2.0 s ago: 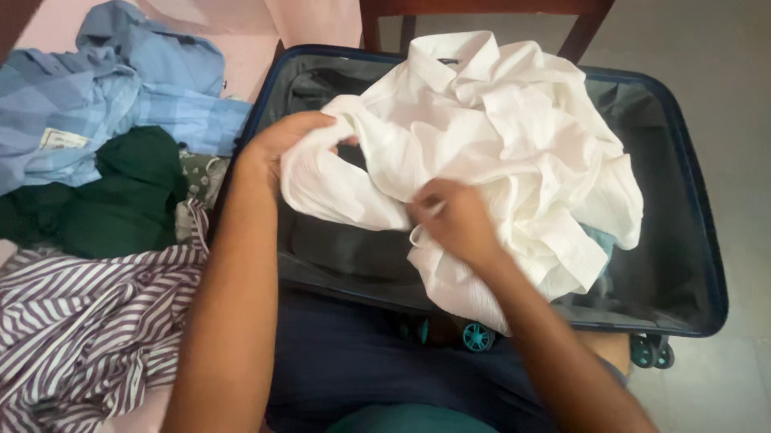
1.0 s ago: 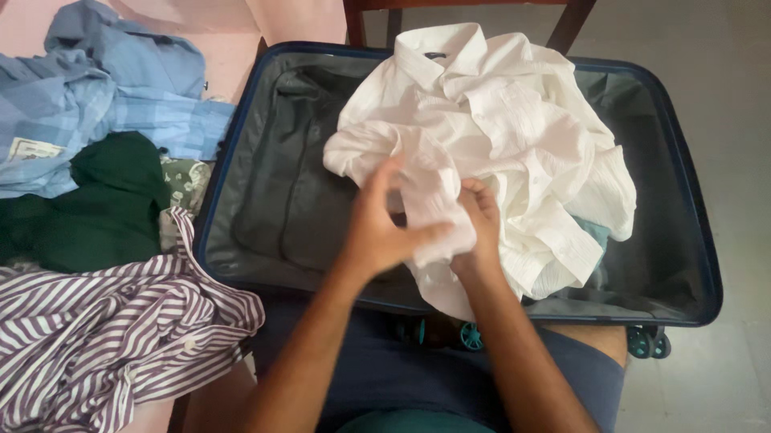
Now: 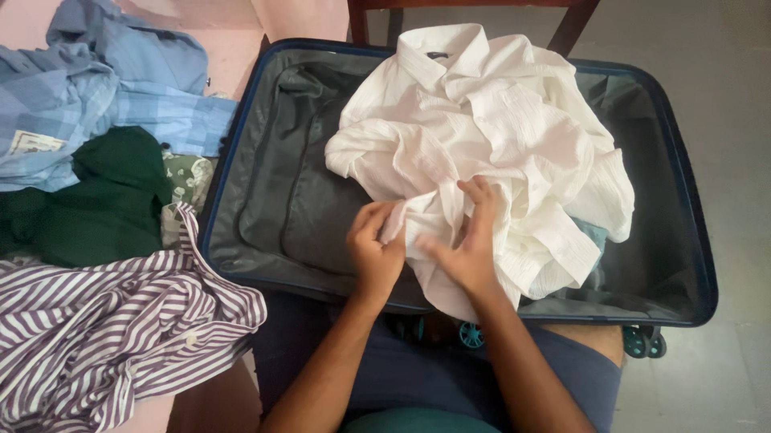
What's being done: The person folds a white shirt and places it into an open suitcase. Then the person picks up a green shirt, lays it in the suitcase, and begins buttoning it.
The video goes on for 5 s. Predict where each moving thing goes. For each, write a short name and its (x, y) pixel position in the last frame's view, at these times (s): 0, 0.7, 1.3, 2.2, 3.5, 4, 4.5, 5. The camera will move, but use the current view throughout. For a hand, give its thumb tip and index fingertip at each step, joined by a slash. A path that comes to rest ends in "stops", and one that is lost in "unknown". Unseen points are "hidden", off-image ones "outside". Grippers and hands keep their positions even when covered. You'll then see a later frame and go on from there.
left hand: (399, 215)/(397, 203) (385, 228)/(395, 216) (416, 227)/(422, 214) (412, 222)/(413, 213) (423, 220)/(419, 209) (419, 219)/(417, 205) (417, 222)/(417, 206) (419, 240)/(424, 226)
right hand: (425, 236)/(460, 189) (468, 236)/(478, 220) (435, 226)/(436, 217) (427, 230)/(425, 215) (428, 229)/(433, 221) (432, 224)/(431, 216) (429, 228)/(429, 215) (430, 227)/(437, 214)

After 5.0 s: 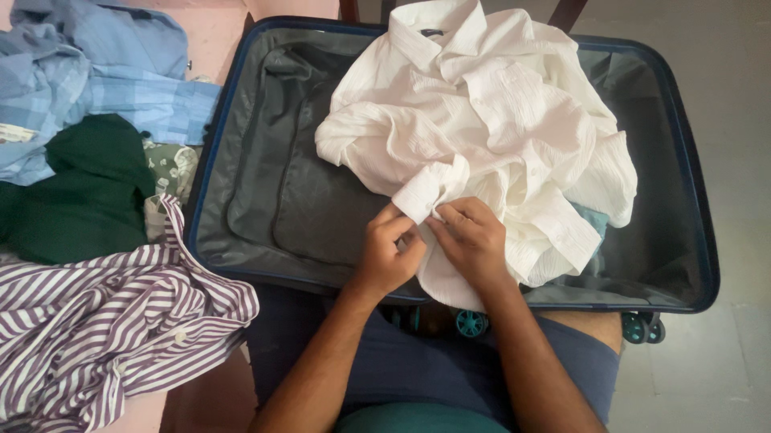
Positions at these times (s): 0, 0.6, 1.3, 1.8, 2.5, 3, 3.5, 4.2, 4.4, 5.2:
white button-up shirt: (477, 138) (483, 138) (480, 138) (489, 139) (491, 138) (494, 137) (491, 145) (497, 193) (489, 212) (466, 203)
left hand: (418, 234)/(424, 220) (421, 224)/(434, 205) (429, 238)/(438, 215) (426, 233)/(432, 215) (431, 222)/(425, 215) (398, 235)/(353, 241) (307, 213)/(273, 199) (327, 267)/(322, 242) (312, 352)/(303, 318) (381, 105)/(343, 85)
right hand: (430, 221)/(437, 208) (430, 223)/(441, 212) (461, 221)/(454, 221) (441, 230)/(446, 227) (442, 233)/(445, 213) (487, 226)/(487, 223) (583, 234)/(621, 234) (715, 280)/(746, 259) (693, 353)/(712, 321) (547, 66)/(595, 52)

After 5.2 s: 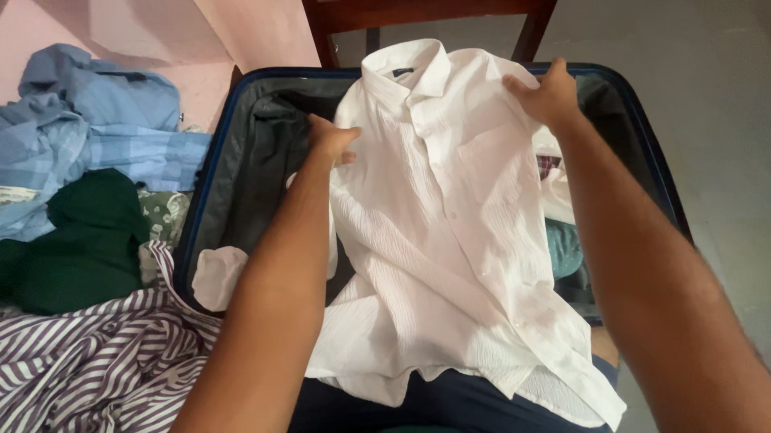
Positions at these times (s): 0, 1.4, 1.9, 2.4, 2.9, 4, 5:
white button-up shirt: (446, 223) (449, 207) (441, 207) (444, 208) (451, 204) (449, 212) (446, 209)
left hand: (356, 136)/(320, 121) (344, 307)/(357, 293) (288, 362)/(273, 331) (312, 238)/(279, 229) (186, 124)/(180, 127) (360, 303)/(338, 261) (401, 324)/(387, 315)
right hand: (506, 89)/(550, 72) (570, 346)/(576, 303) (608, 401)/(592, 366) (457, 349)/(465, 326) (440, 367)/(443, 345) (398, 236)/(375, 249) (449, 289)/(419, 272)

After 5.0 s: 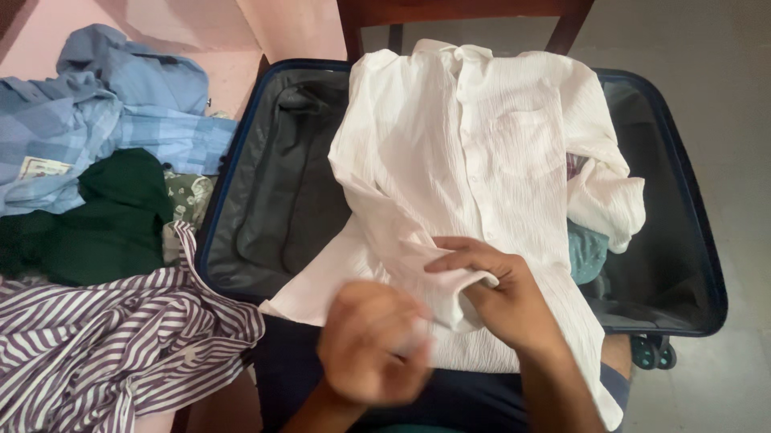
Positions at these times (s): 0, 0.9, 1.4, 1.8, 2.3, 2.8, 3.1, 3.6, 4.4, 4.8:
left hand: (421, 318)/(409, 307) (387, 151)/(376, 157) (369, 239)/(348, 223) (307, 228)/(307, 223) (381, 176)/(376, 167) (386, 188)/(380, 203) (338, 174)/(337, 183) (382, 194)/(344, 196) (532, 333)/(508, 253) (532, 354)/(512, 274)
right hand: (467, 290)/(438, 270) (573, 284)/(573, 278) (622, 243)/(612, 222) (604, 257)/(591, 242) (516, 311)/(513, 302) (563, 311)/(568, 289) (555, 337)/(551, 310) (575, 355)/(560, 334) (590, 243)/(638, 222) (686, 202)/(687, 195)

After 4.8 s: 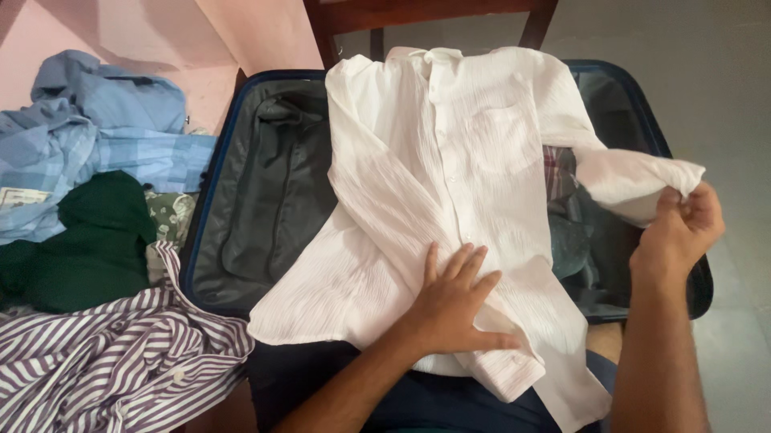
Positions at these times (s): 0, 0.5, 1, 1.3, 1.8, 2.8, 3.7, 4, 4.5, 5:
left hand: (518, 346)/(496, 267) (514, 270)/(510, 250) (530, 330)/(535, 306) (512, 347)/(504, 312) (497, 291)/(513, 277) (514, 354)/(511, 330) (348, 290)/(348, 277) (355, 316)/(349, 298) (347, 374)/(366, 309) (300, 326)/(322, 310)
right hand: (661, 187)/(662, 179) (558, 239)/(569, 224) (516, 347)/(533, 300) (530, 362)/(533, 309) (539, 339)/(513, 279) (530, 304)/(535, 257) (451, 268)/(457, 249) (480, 288)/(489, 271) (526, 352)/(552, 314) (529, 360)/(577, 340)

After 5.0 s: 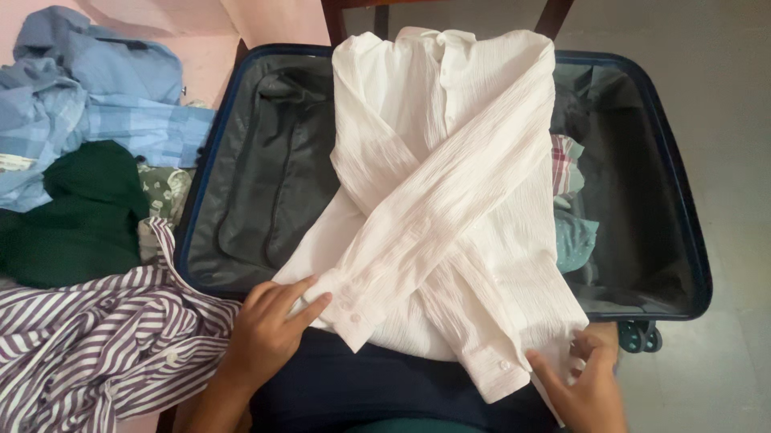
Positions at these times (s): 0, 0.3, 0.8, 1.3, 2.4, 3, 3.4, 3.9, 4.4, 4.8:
white button-up shirt: (443, 200) (445, 201) (450, 217) (451, 220) (455, 217) (457, 222) (496, 227) (533, 228) (522, 226) (534, 226)
left hand: (302, 309)/(326, 294) (314, 308)/(326, 296) (371, 387)/(362, 358) (348, 201)/(348, 196) (376, 152)/(364, 156) (377, 119)/(383, 118) (480, 77)/(454, 49) (523, 116)/(522, 105) (503, 297)/(468, 259) (519, 390)/(476, 333)
right hand: (530, 352)/(579, 335) (559, 344)/(563, 348) (626, 349)/(657, 348) (480, 352)/(487, 329) (307, 347)/(306, 320) (345, 357)/(345, 355) (492, 351)/(539, 379) (634, 344)/(660, 336) (589, 371)/(657, 356) (612, 356)/(648, 328)

